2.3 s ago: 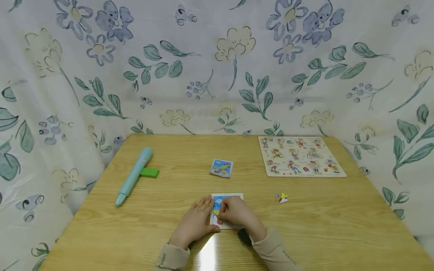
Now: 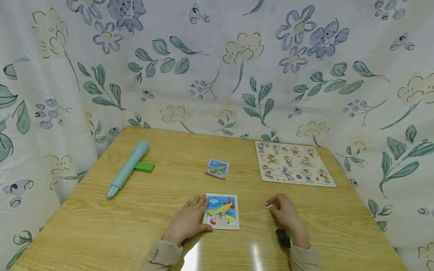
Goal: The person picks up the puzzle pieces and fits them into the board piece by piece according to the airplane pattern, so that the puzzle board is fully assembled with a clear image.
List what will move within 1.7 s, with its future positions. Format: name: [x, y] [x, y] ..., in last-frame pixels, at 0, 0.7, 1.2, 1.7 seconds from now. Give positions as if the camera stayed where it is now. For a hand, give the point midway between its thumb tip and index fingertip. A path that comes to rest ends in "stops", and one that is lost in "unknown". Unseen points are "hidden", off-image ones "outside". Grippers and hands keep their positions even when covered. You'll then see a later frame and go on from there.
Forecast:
yellow, blue and white puzzle piece: [271, 204] [251, 202] [224, 215] [219, 219]
right hand: [265, 206] [249, 200] [222, 212] [218, 218]

